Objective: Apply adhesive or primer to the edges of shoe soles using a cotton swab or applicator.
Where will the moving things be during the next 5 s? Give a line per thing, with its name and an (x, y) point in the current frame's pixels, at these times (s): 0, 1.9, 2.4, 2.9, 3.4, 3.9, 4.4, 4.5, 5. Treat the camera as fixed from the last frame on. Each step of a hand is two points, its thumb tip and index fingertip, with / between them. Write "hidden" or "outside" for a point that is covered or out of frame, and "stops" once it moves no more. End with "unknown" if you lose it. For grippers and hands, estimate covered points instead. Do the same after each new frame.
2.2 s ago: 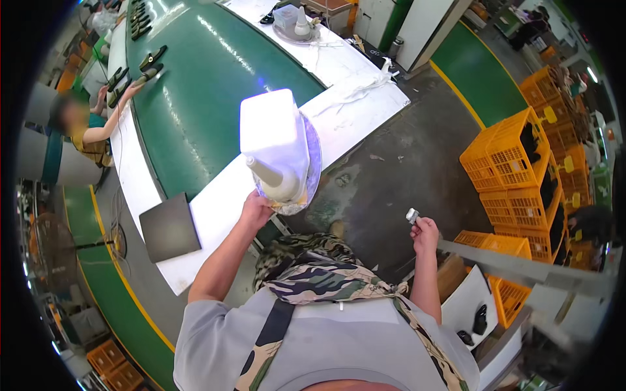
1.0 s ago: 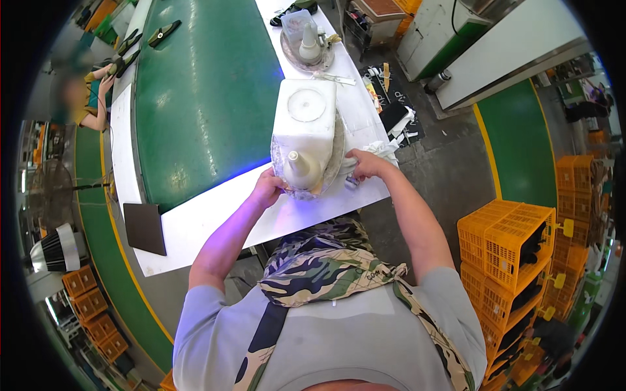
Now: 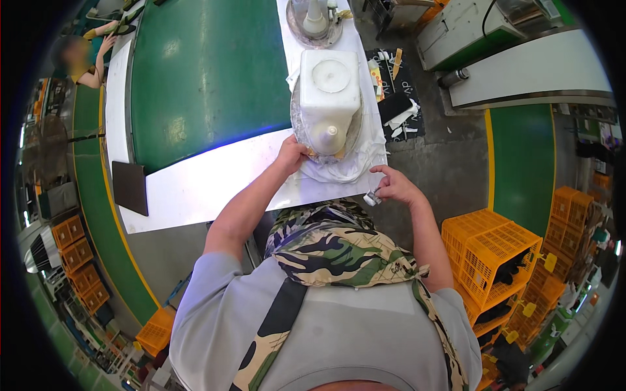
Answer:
metal clip applicator with white pad: (373, 197) (365, 189) (366, 191) (373, 185) (368, 182) (362, 185) (360, 191) (361, 191) (364, 177)
left hand: (308, 151)/(314, 133) (356, 194)/(357, 186) (354, 189)/(356, 182) (359, 188)/(360, 182) (356, 186)/(353, 181) (353, 186)/(349, 183) (350, 192)/(347, 190) (351, 192)/(348, 190) (330, 163)/(315, 149)
right hand: (379, 195)/(372, 174) (376, 192)/(382, 184) (379, 189)/(382, 183) (385, 183)/(386, 178) (378, 185)/(384, 181) (372, 188)/(378, 184) (370, 192)/(377, 189) (371, 193)/(377, 189) (372, 178)/(378, 175)

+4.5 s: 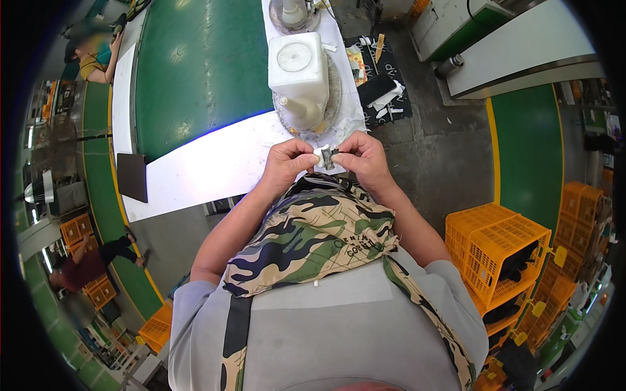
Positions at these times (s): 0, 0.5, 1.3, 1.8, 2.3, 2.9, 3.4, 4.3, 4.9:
conical dispenser cap: (298, 109) (298, 109) (302, 111) (298, 109) (292, 106) (288, 43) (293, 41) stops
metal clip applicator with white pad: (326, 156) (336, 147) (327, 136) (322, 137) (325, 137) (326, 137) (337, 123) (333, 108) (310, 116)
left hand: (316, 157)/(314, 156) (296, 131)/(281, 119) (297, 108)/(291, 97) (283, 108)/(280, 98) (282, 113)/(276, 99) (286, 29)/(279, 24) (289, 29)/(284, 21) (293, 37)/(288, 25) (259, 94)/(252, 78)
right hand: (336, 158)/(343, 154) (344, 148)/(350, 145) (331, 136)/(336, 132) (326, 140)/(327, 126) (327, 142)/(327, 127) (328, 142)/(329, 126) (343, 126)/(350, 125) (341, 118)/(348, 114) (317, 118)/(318, 114)

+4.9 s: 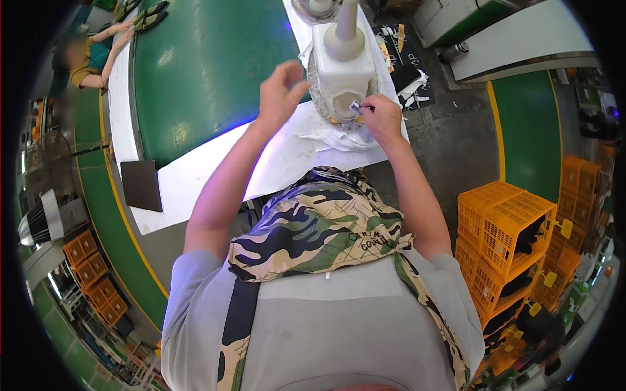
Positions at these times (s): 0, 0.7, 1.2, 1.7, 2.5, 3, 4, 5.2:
left hand: (308, 84)/(297, 67) (289, 176)/(287, 169) (318, 154)/(315, 142) (343, 133)/(344, 124) (342, 136)/(340, 128) (287, 171)/(289, 168) (250, 183)/(252, 180) (242, 169)/(225, 176)
right hand: (364, 108)/(365, 104) (353, 107)/(352, 107) (352, 106)/(352, 106) (352, 107)/(352, 108) (359, 109)/(359, 109) stops

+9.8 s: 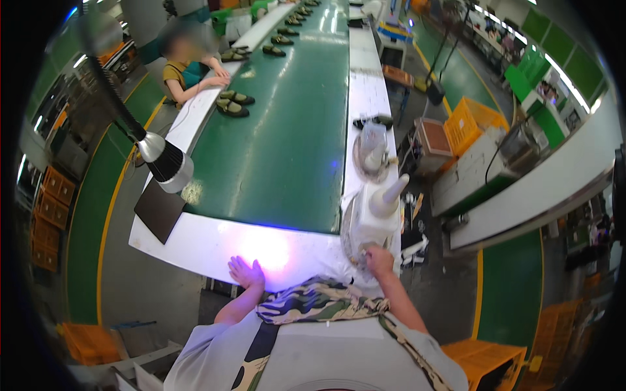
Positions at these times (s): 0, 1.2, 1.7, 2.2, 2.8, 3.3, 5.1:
gooseneck UV lamp: (165, 162) (165, 162) (165, 162) (165, 162) (165, 162) (165, 162) (182, 146)
left hand: (255, 261)/(237, 256) (328, 261)/(327, 263) (346, 254)/(343, 262) (344, 252)/(342, 259) (336, 249)/(335, 255) (283, 269)/(288, 275) unknown

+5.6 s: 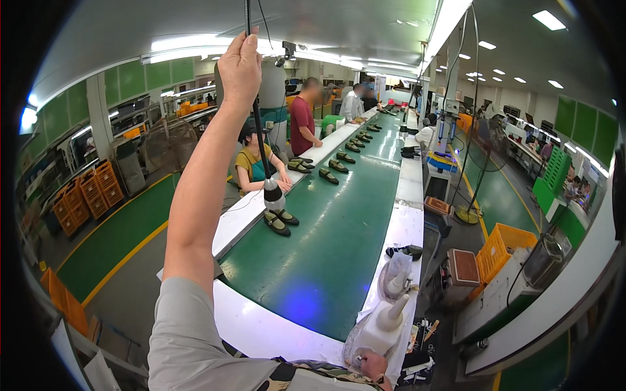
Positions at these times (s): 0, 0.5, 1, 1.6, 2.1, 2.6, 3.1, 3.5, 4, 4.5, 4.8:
metal clip applicator with white pad: (359, 358) (361, 358) (360, 357) (359, 358) (361, 357) (362, 359) (369, 362) (370, 366) (370, 368) (371, 360) (371, 361)
gooseneck UV lamp: (274, 195) (276, 180) (262, 171) (270, 161) (270, 167) (269, 168) (269, 169) (269, 169) (269, 169) hidden hidden
black strap shoe on green last: (277, 224) (277, 224) (277, 224) (277, 224) (277, 224) (277, 224) (277, 224) (277, 224) (268, 236) (257, 261) (265, 300)
left hand: (257, 36)/(264, 34) (273, 44)/(275, 44) (270, 48)/(266, 46) (267, 63)/(261, 62) (270, 138)/(262, 125) (269, 326)/(265, 318) (257, 283)/(258, 271) (267, 238)/(273, 227) (264, 238)/(268, 236) (257, 262)/(259, 264) (262, 289)/(270, 298)
right hand: (363, 358)/(362, 357) (363, 358)/(363, 357) (364, 357)/(363, 357) (363, 358)/(362, 358) (364, 358)/(364, 358) (365, 360)/(367, 360) (371, 364)/(372, 363) (372, 367)/(373, 366) (372, 368)/(374, 368) (373, 363)/(375, 364) (373, 363)/(376, 362)

